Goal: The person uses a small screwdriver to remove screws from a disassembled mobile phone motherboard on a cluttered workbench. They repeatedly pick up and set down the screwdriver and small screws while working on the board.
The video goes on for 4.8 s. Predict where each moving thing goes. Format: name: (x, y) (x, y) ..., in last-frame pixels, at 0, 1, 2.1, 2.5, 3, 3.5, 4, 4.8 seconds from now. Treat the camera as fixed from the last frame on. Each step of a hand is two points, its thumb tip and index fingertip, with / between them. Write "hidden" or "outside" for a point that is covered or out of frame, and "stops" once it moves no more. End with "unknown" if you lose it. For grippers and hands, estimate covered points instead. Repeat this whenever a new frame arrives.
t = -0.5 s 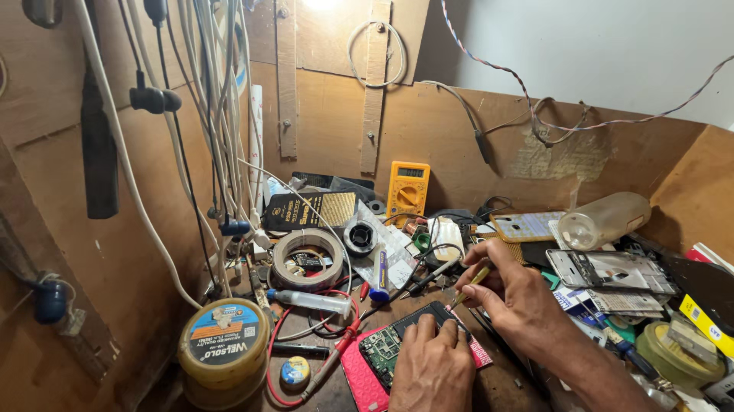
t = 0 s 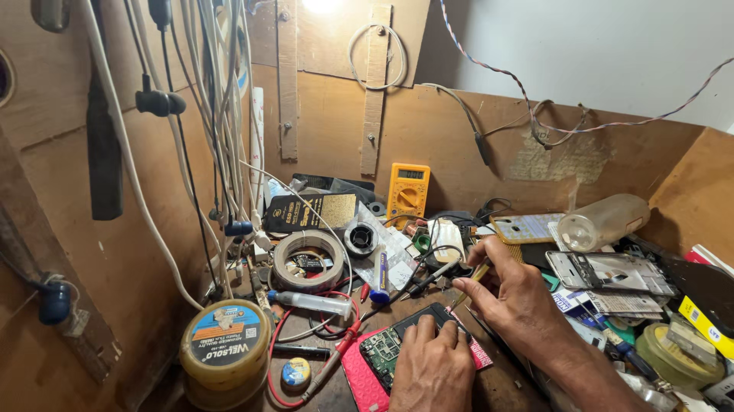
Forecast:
small yellow screwdriver: (471, 283) (475, 285) (497, 299) (494, 299) (492, 298) (507, 300) (512, 312) (498, 314)
left hand: (461, 359)/(454, 340) (461, 357)/(454, 338) (461, 362)/(455, 339) (462, 363)/(455, 338) (461, 365)/(454, 338) (442, 364)/(445, 314) (455, 358)/(409, 285) (454, 358)/(411, 287)
right hand: (453, 281)/(471, 265) (465, 283)/(476, 267) (484, 296)/(496, 283) (484, 302)/(493, 285) (478, 296)/(491, 280) (494, 298)/(507, 282) (496, 311)/(510, 290) (489, 323)/(493, 296)

